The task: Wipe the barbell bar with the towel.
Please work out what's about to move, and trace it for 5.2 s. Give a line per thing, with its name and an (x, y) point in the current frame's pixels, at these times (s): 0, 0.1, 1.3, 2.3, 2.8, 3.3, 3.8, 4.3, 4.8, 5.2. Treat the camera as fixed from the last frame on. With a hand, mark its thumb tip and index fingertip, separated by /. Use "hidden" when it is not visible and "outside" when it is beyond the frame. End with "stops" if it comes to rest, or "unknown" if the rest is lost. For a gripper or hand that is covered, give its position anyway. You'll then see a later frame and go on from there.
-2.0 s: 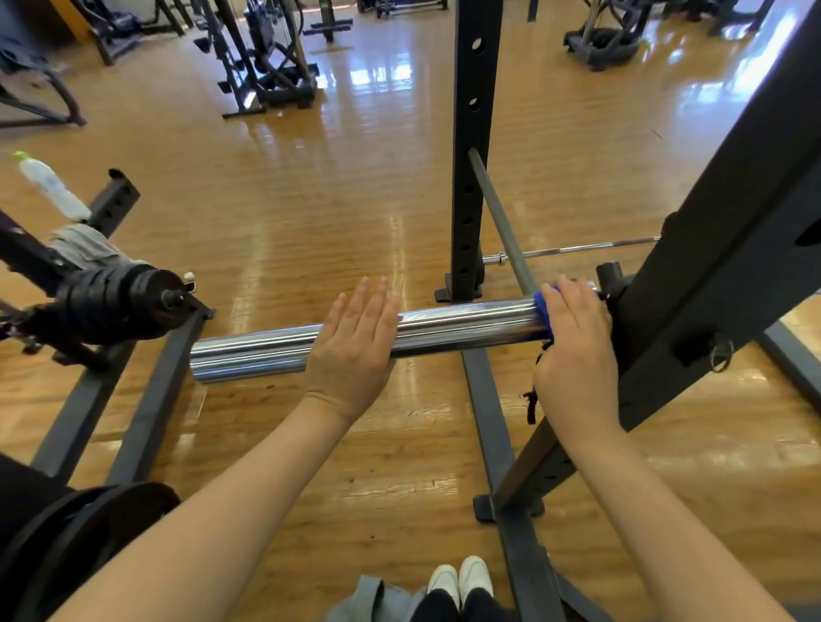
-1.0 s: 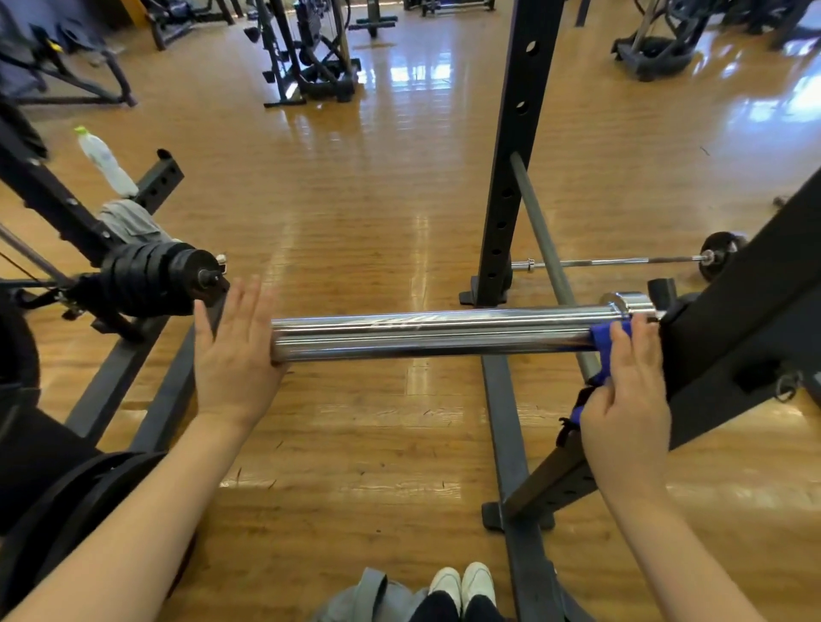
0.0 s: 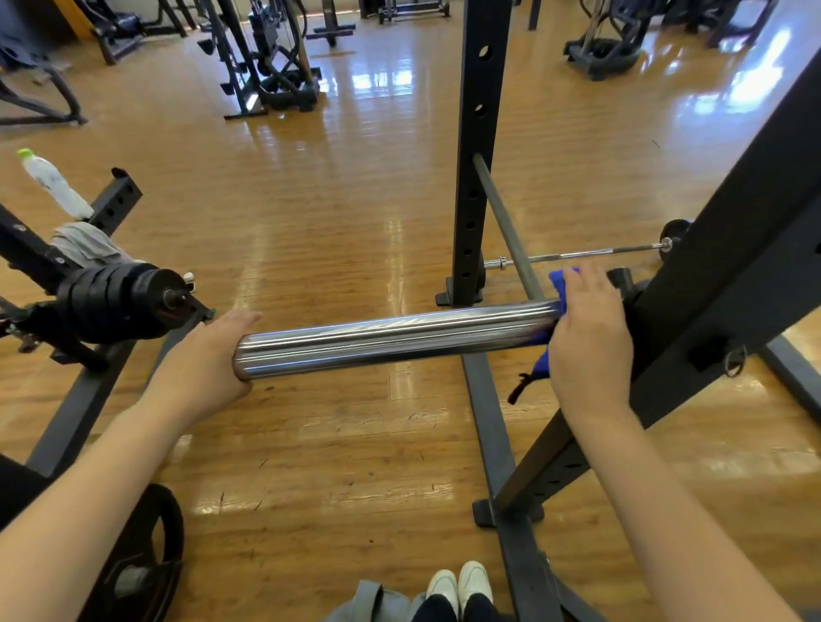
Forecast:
blue towel: (559, 314) (564, 328) (559, 324) (563, 316) (560, 304) (535, 307) (543, 331) (539, 328) (538, 330) (529, 312)
left hand: (249, 375)/(258, 305) (251, 373)/(259, 304) (254, 373)/(255, 305) (252, 372)/(246, 315) (257, 375)/(278, 301) (257, 377)/(274, 302) (259, 377)/(274, 304) (258, 377)/(273, 303) (256, 376)/(256, 291) (247, 369)/(254, 303)
right hand: (573, 312)/(570, 272) (581, 354)/(581, 306) (582, 342)/(570, 303) (566, 329)/(577, 288) (576, 316)/(573, 278) (547, 312)/(539, 272) (559, 349)/(548, 308) (555, 350)/(542, 309) (556, 363)/(546, 314) (543, 332)/(538, 286)

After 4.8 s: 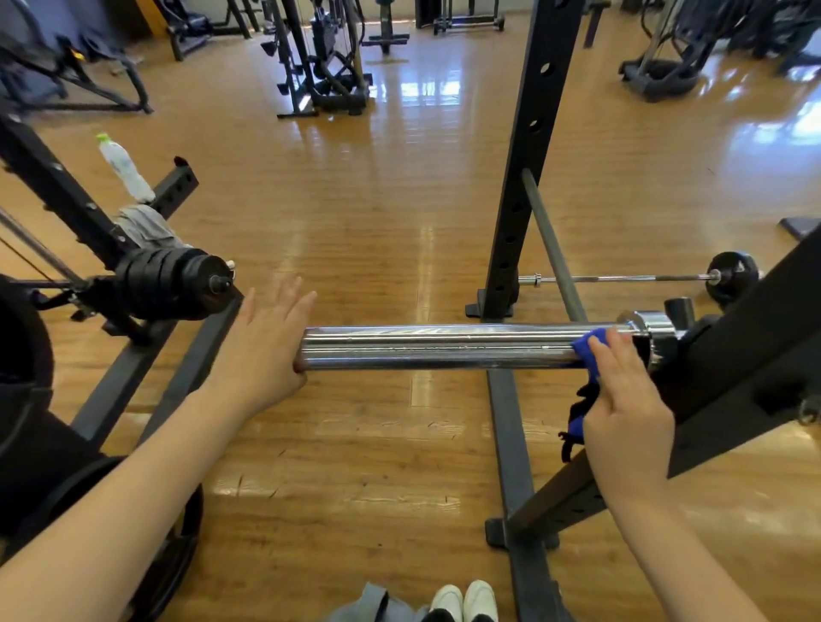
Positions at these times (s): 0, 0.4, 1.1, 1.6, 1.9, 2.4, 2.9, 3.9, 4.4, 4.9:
blue towel: (590, 354) (582, 334) (583, 359) (581, 368) (580, 358) (575, 343) (579, 336) (578, 357) (575, 360) (573, 363)
left hand: (303, 368)/(313, 287) (296, 360)/(309, 298) (306, 368)/(320, 273) (305, 365)/(330, 300) (315, 363)/(338, 297) (321, 373)/(349, 301) (304, 373)/(326, 309) (312, 390)/(319, 293) (327, 387)/(316, 314) (337, 368)/(319, 296)
right hand: (606, 389)/(601, 339) (595, 356)/(594, 309) (601, 387)/(599, 343) (578, 381)/(601, 338) (571, 362)/(591, 322) (587, 370)/(583, 321) (593, 352)/(594, 312) (594, 385)/(591, 332) (592, 391)/(590, 332) (593, 394)/(593, 341)

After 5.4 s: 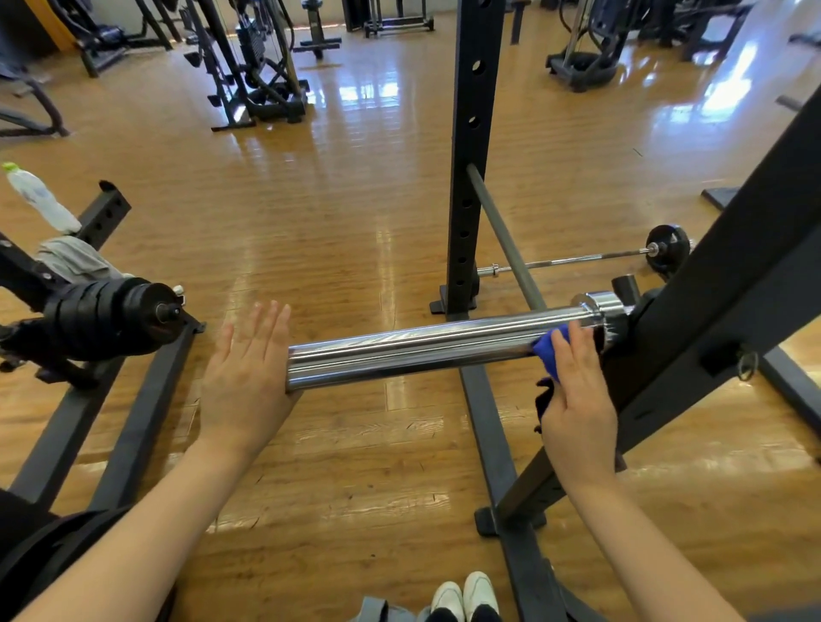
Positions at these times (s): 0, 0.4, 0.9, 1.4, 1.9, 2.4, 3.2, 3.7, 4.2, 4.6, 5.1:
blue towel: (548, 351) (551, 336) (539, 315) (541, 328) (539, 330) (540, 335) (540, 342) (516, 346) (521, 351) (515, 347) (533, 338)
chrome barbell: (434, 346) (450, 343) stops
left hand: (295, 382)/(276, 312) (302, 381)/(301, 296) (294, 399)/(290, 328) (298, 393)/(288, 329) (305, 375)/(287, 325) (305, 373)/(281, 326) (286, 399)/(269, 314) (289, 392)/(292, 320) stops
right hand: (563, 377)/(565, 328) (557, 352)/(568, 303) (543, 324)/(547, 289) (552, 332)/(548, 297) (550, 332)/(544, 300) (551, 336)/(540, 302) (554, 352)/(545, 314) (531, 375)/(521, 323) (542, 366)/(528, 321) (536, 357)/(519, 317) (550, 349)/(534, 307)

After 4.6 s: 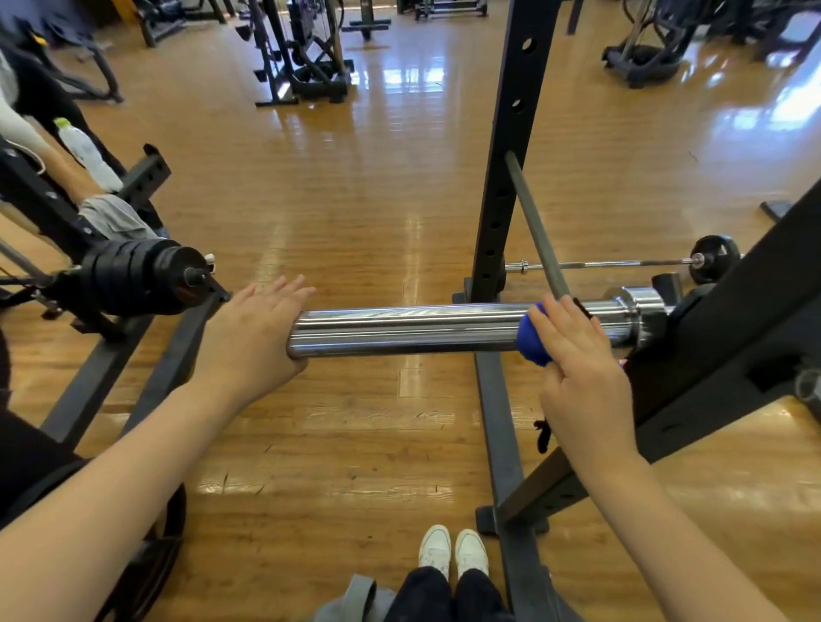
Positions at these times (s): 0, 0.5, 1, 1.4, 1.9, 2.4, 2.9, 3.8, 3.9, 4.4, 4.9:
blue towel: (535, 337) (556, 330) (564, 325) (522, 335) (514, 322) (547, 330) (559, 326) (536, 330) (493, 333) stops
left hand: (298, 366)/(305, 292) (298, 363)/(304, 292) (299, 361)/(305, 291) (297, 362)/(305, 294) (294, 363)/(302, 292) (304, 360)/(319, 265) (279, 360)/(291, 295) (286, 354)/(302, 284) (286, 354)/(301, 282) (282, 360)/(295, 273) (269, 364)/(263, 293)
right hand: (558, 350)/(543, 305) (574, 344)/(562, 297) (577, 346)/(569, 294) (507, 337)/(525, 296) (524, 331)/(514, 301) (564, 341)/(548, 309) (575, 334)/(563, 303) (546, 342)/(543, 305) (507, 341)/(502, 305) stops

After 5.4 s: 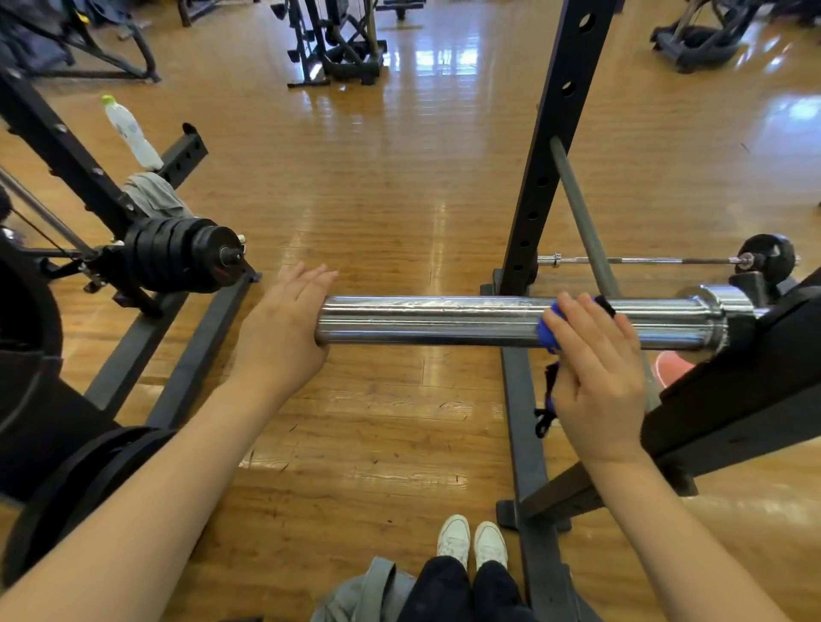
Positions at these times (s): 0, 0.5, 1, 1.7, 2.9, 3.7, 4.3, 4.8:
blue towel: (553, 330) (546, 321) (574, 321) (548, 333) (534, 316) (562, 314) (549, 323) (525, 328)
left hand: (315, 334)/(327, 276) (315, 339)/(325, 276) (315, 341)/(325, 279) (313, 333)/(328, 271) (311, 328)/(324, 268) (318, 335)/(326, 278) (321, 339)/(333, 279) (324, 340)/(338, 259)
right hand: (575, 339)/(558, 307) (568, 328)/(550, 295) (591, 329)/(579, 294) (571, 346)/(551, 305) (540, 314)/(526, 285) (570, 323)/(563, 291) (555, 337)/(545, 299) (539, 340)/(528, 302)

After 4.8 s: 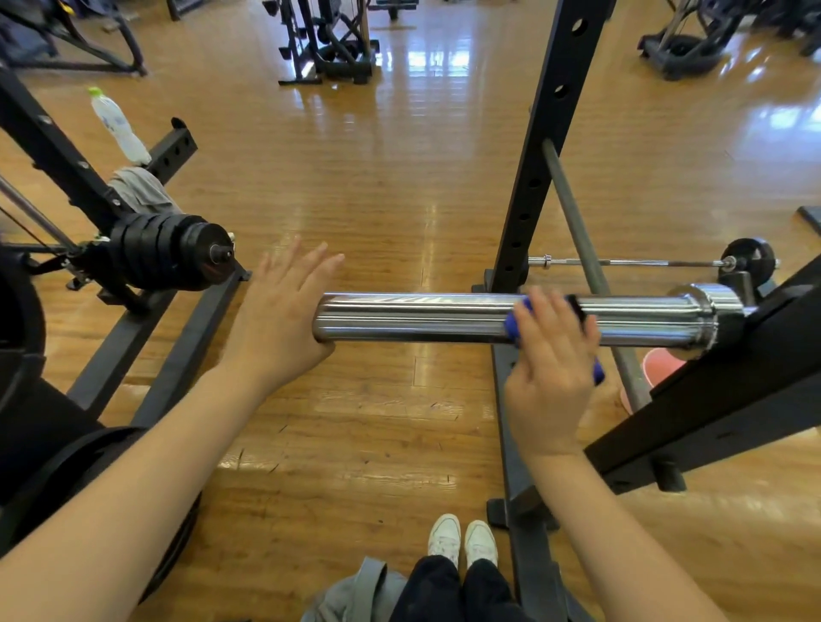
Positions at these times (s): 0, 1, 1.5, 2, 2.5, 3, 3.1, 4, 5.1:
blue towel: (522, 324) (537, 320) (522, 320) (505, 317) (519, 321) (505, 322) (461, 323) (443, 335) (518, 325)
left hand: (320, 336)/(335, 255) (329, 329)/(350, 277) (317, 347)/(331, 262) (323, 316)/(329, 270) (325, 334)/(332, 275) (326, 336)/(335, 276) (325, 337)/(335, 275) (325, 337)/(335, 275) (325, 347)/(318, 276)
right hand: (535, 337)/(525, 299) (554, 334)/(542, 293) (540, 337)/(529, 293) (521, 328)/(509, 291) (536, 335)/(526, 294) (515, 337)/(508, 301) (474, 336)/(462, 300) (458, 347)/(439, 310) (529, 342)/(519, 303)

